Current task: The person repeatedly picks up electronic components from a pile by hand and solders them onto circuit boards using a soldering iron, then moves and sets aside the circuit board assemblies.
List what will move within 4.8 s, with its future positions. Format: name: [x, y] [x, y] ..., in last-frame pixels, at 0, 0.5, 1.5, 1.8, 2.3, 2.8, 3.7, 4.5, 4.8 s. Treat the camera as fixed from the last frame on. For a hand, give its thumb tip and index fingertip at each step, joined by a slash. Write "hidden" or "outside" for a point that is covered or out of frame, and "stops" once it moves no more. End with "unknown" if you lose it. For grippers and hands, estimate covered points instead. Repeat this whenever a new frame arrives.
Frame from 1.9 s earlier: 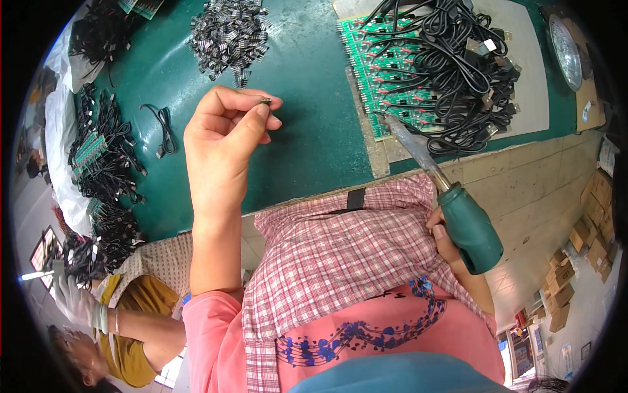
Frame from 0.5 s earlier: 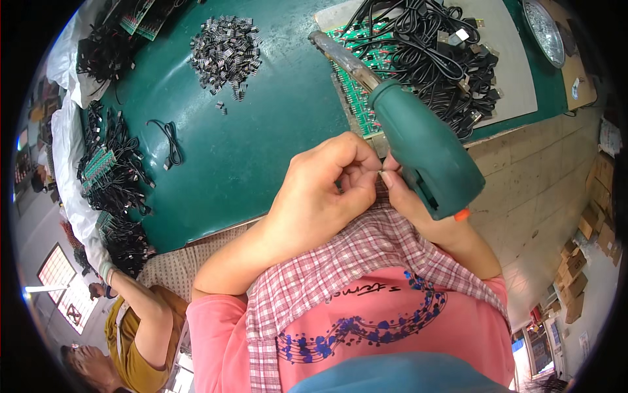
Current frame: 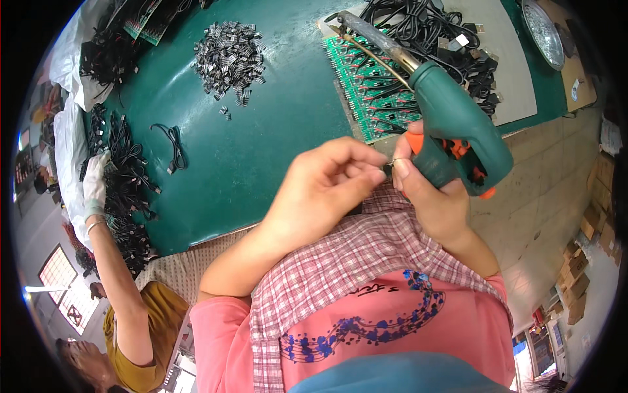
green soldering gun: [444, 108] [412, 132] [457, 200] [454, 197] [458, 203] [455, 205] [448, 206] [446, 211] [445, 213]
small black pin connector: [389, 165] [381, 171] [345, 125] [344, 128] [351, 129] stops
left hand: [378, 178]/[380, 163] [372, 180]/[367, 172] [338, 126]/[339, 132] [338, 129]/[339, 135] [347, 126]/[346, 134] stops
right hand: [398, 166]/[410, 121] [385, 177]/[380, 153] [421, 224]/[426, 221] stops

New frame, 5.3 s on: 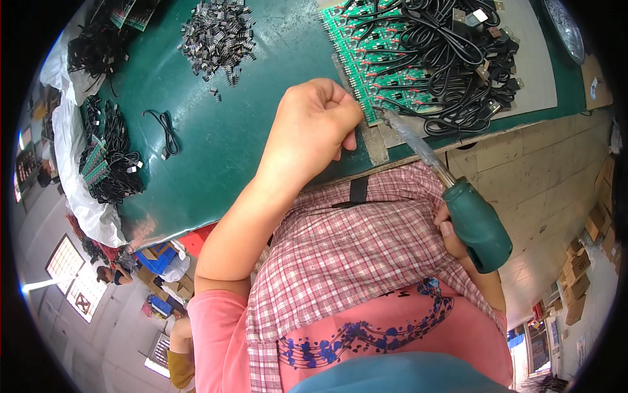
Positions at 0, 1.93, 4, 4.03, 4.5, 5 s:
green soldering gun: [468, 207] [508, 143] hidden hidden [474, 199] [467, 202]
small black pin connector: [364, 109] [379, 139] [321, 110] [327, 110] [361, 115] [365, 114]
left hand: [360, 103]/[354, 115] [368, 140]/[384, 131] [315, 109]/[322, 115] [323, 109]/[329, 116] [361, 114]/[361, 124] [362, 112]/[358, 123]
right hand: [436, 218]/[443, 218] [489, 194]/[475, 156] unknown

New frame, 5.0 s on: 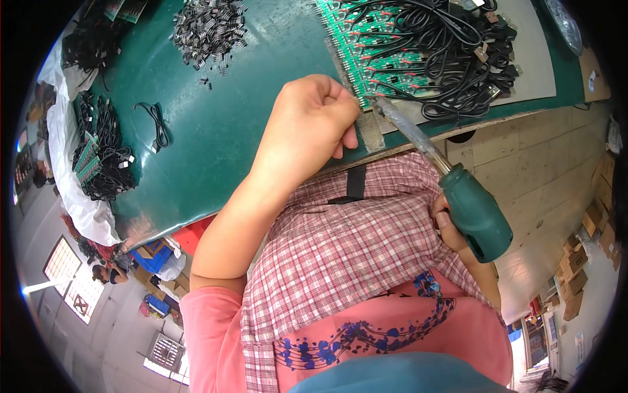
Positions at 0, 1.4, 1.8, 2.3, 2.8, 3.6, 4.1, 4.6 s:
green soldering gun: [466, 194] [454, 200] [466, 192] [551, 60] [512, 6] hidden hidden hidden
stack of green circuit boards with black cables: [414, 47] [414, 47] [414, 47] [414, 47] [408, 27] hidden [39, 233] [104, 214]
right hand: [431, 211]/[437, 213] [433, 208]/[438, 203] [431, 208]/[433, 197] [505, 114]/[490, 57] [491, 61]/[464, 12] unknown

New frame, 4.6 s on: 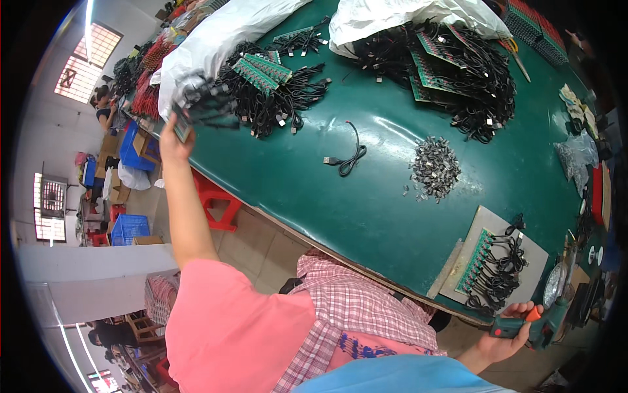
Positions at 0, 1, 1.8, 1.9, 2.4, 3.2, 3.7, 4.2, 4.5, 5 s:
green soldering gun: [542, 324] [530, 320] [501, 314] [500, 312] [499, 308] [499, 313] [484, 310] [478, 281] [479, 258] [477, 267]
stack of green circuit boards with black cables: [199, 104] [219, 143] stops
single green circuit board with black cables: [491, 267] [491, 267] [474, 267] [474, 266] [475, 267] [485, 260] stops
small black pin connector: hidden hidden hidden hidden hidden hidden hidden [407, 209] [446, 263] [445, 276]
left hand: [174, 116]/[179, 111] [251, 120]/[248, 102] [423, 296]/[454, 275] [422, 295]/[451, 275] [428, 289]/[448, 277] [429, 284]/[446, 273] [393, 192]/[391, 188] [416, 220]/[412, 218] [445, 260]/[443, 259] [444, 274]/[442, 270]
right hand: [527, 324]/[538, 303] [510, 327]/[517, 305] [476, 329]/[481, 309] [475, 327]/[479, 307] [472, 325]/[479, 303] [470, 330]/[478, 307] [457, 319]/[464, 300] [450, 297]/[460, 277] [449, 272]/[463, 256] [449, 278]/[458, 269]

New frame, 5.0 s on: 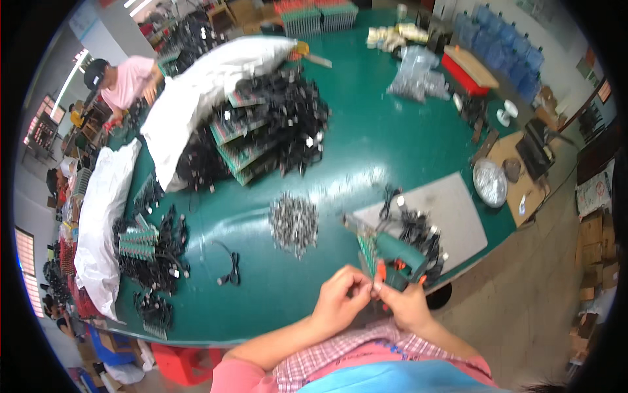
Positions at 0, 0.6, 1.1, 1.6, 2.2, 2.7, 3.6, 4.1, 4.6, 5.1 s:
green soldering gun: [396, 254] [417, 264] [432, 288] [429, 290] [430, 291] [429, 290] [428, 301] [428, 300] [437, 302] [426, 300]
small black pin connector: [373, 286] [367, 278] [358, 235] [359, 235] [360, 236] [361, 236] hidden hidden [360, 236] [359, 236]
left hand: [370, 286]/[366, 285] [362, 283]/[362, 284] [354, 238]/[354, 246] stops
right hand: [378, 285]/[380, 270] [394, 298]/[395, 279] [407, 310]/[407, 300] [406, 312]/[410, 309] [407, 314]/[410, 309] [408, 310]/[412, 306] [408, 316]/[412, 315] [407, 316]/[411, 316] [409, 319]/[414, 319] [406, 314]/[411, 314]

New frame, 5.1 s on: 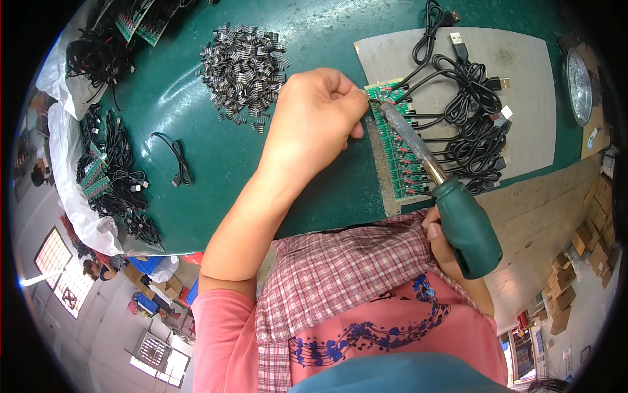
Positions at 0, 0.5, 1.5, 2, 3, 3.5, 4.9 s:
green soldering gun: [457, 207] [588, 226] [483, 201] [492, 198] [463, 153] [473, 208] [462, 211]
small black pin connector: hidden hidden [261, 123] [256, 121] [413, 195] [369, 106] [371, 106]
left hand: [359, 97]/[357, 110] [351, 96]/[350, 109] [260, 133]/[254, 121] [258, 128]/[253, 119] [396, 198]/[401, 193] [366, 104]/[365, 115] [369, 103]/[364, 116]
right hand: [427, 220]/[433, 218] [551, 208]/[564, 196] [438, 222]/[437, 221] [444, 219]/[444, 213] [418, 203]/[422, 181] [431, 229]/[431, 222] [429, 227]/[431, 221]

